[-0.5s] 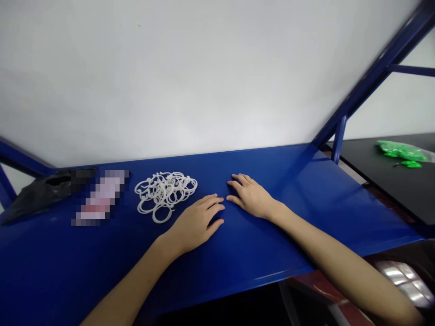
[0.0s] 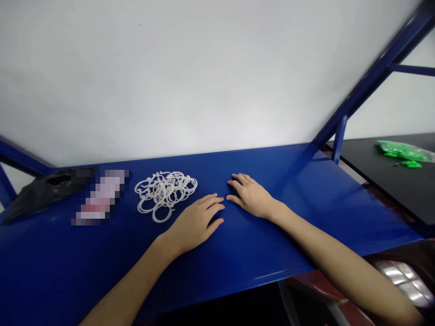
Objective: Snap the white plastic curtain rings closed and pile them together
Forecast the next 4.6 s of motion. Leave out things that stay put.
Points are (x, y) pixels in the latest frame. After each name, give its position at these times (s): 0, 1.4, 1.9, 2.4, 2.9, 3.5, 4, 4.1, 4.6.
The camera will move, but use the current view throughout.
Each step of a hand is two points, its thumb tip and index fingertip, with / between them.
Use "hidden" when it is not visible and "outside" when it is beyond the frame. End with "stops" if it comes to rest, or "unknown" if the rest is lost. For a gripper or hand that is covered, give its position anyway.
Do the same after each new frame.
white plastic curtain ring: hidden hidden hidden hidden (210, 188) (216, 193) (217, 200) (216, 203) (220, 200)
left hand: (221, 219)/(226, 208) (221, 218)/(225, 208) (221, 218)/(226, 208) (194, 190)/(194, 190) (207, 197)/(211, 195) (209, 193)/(209, 186) (210, 198)/(211, 202) (208, 198)/(211, 204) (214, 200)/(212, 199)
right hand: (227, 198)/(228, 182) (227, 197)/(228, 182) (227, 197)/(228, 182) (227, 197)/(228, 182) (223, 191)/(220, 186) (222, 194)/(221, 190) (222, 200)/(219, 203) (221, 203)/(218, 207) (223, 195)/(219, 195)

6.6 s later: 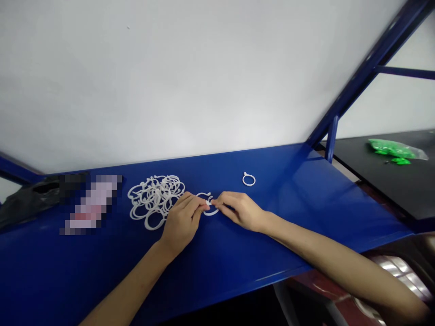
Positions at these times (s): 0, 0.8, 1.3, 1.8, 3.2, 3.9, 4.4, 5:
white plastic curtain ring: (211, 207) (243, 179) (242, 182) stops
white plastic curtain ring: (203, 198) (212, 194) (215, 203) (214, 209) (245, 180) (245, 180) hidden hidden
white plastic curtain ring: hidden hidden hidden hidden (207, 197) (210, 207) (244, 178) (245, 179)
left hand: (204, 202)/(205, 209) (207, 198)/(208, 202) (210, 200)/(210, 203) (206, 204)/(208, 211) (202, 195)/(203, 190) (207, 203)/(210, 207) (179, 194)/(171, 189) (207, 205)/(209, 191)
right hand: (218, 208)/(212, 210) (236, 177)/(232, 171) (219, 200)/(216, 199) (218, 210)/(216, 213) (217, 198)/(216, 194) (218, 208)/(217, 214) (243, 172)/(242, 170) (213, 204)/(211, 195)

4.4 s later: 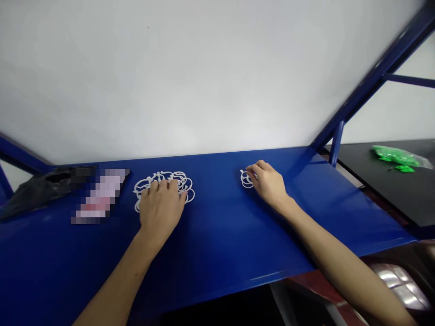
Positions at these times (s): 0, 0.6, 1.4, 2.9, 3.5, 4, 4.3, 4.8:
white plastic curtain ring: hidden (211, 194) (217, 201) (239, 180) stops
white plastic curtain ring: hidden hidden hidden hidden (216, 198) (216, 207) (231, 190) (247, 176)
white plastic curtain ring: hidden hidden hidden hidden hidden (190, 193) (194, 196) (200, 186)
left hand: (184, 191)/(177, 185) (213, 201)/(216, 188) (213, 200)/(216, 205) (180, 182)/(178, 187) (209, 196)/(206, 202) (211, 201)/(210, 208) (206, 197)/(203, 194) (201, 192)/(202, 194)
right hand: (248, 171)/(246, 170) (219, 200)/(217, 192) (225, 204)/(219, 205) (231, 187)/(229, 177) (224, 200)/(221, 195) (224, 207)/(221, 211) (234, 184)/(231, 185) (248, 169)/(246, 168)

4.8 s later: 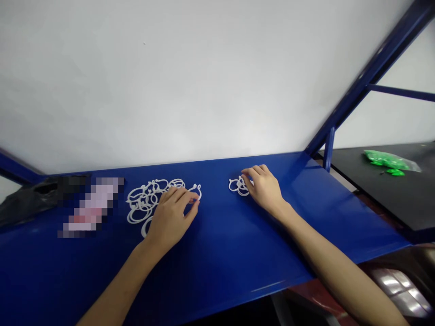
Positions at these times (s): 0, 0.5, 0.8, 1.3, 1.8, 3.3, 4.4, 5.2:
white plastic curtain ring: (194, 194) (209, 199) (213, 206) (213, 215) (211, 210) (240, 179) (240, 179) hidden
white plastic curtain ring: hidden hidden hidden hidden hidden (206, 211) (209, 208) (244, 177)
left hand: (196, 200)/(197, 202) (212, 212)/(214, 212) (208, 205)/(209, 208) (207, 213)/(207, 224) (209, 209)/(208, 215) (209, 205)/(208, 198) (205, 203)/(209, 207) (177, 210)/(183, 205)
right hand: (243, 175)/(242, 174) (216, 207)/(215, 209) (219, 207)/(210, 203) (219, 216)/(212, 209) (217, 209)/(208, 199) (212, 212)/(211, 207) (215, 206)/(215, 206) (246, 174)/(245, 171)

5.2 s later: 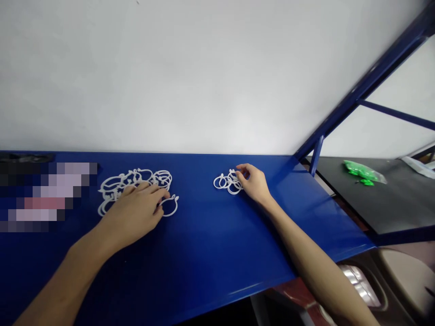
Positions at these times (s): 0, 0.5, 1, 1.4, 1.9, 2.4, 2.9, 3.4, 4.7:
white plastic curtain ring: (169, 206) (189, 203) (201, 209) (203, 208) (230, 177) (222, 171) stops
white plastic curtain ring: hidden hidden hidden hidden hidden (192, 197) (198, 198) (197, 210) (232, 176)
left hand: (161, 205)/(168, 201) (180, 198)/(177, 202) (193, 202)/(194, 208) (195, 204)/(196, 207) (165, 191)/(167, 187) (195, 204)/(190, 213) (193, 195)/(194, 193) (190, 203)/(198, 209) (187, 196)/(191, 194)
right hand: (238, 172)/(237, 169) (207, 201)/(207, 192) (206, 206)/(203, 208) (209, 207)/(202, 208) (236, 173)/(235, 168) (202, 207)/(199, 195) (207, 200)/(204, 194) (206, 212)/(197, 212) (212, 195)/(207, 187)

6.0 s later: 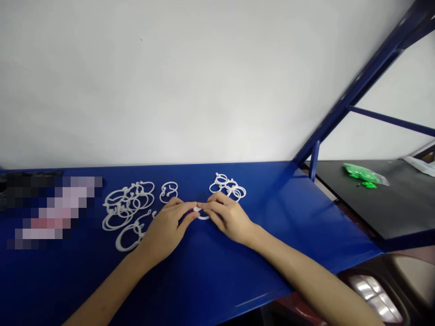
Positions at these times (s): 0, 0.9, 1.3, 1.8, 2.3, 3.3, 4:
white plastic curtain ring: (203, 213) (242, 183) (241, 185) (241, 185) (241, 185) hidden hidden
white plastic curtain ring: (169, 196) (173, 199) (192, 202) (200, 211) (200, 218) (235, 178) (233, 178)
white plastic curtain ring: (170, 187) (170, 187) (170, 187) (170, 187) (170, 187) (175, 197) (206, 211)
left hand: (195, 210)/(198, 207) (175, 204)/(173, 207) (195, 212)/(196, 215) (197, 206)/(199, 211) (194, 214)/(193, 224) (177, 202)/(176, 204) (194, 206)/(194, 199)
right hand: (208, 212)/(197, 207) (245, 179)/(242, 180) (216, 197)/(214, 189) (209, 210)/(206, 208) (207, 218)/(202, 220) (238, 174)/(237, 174) (208, 206)/(211, 205)

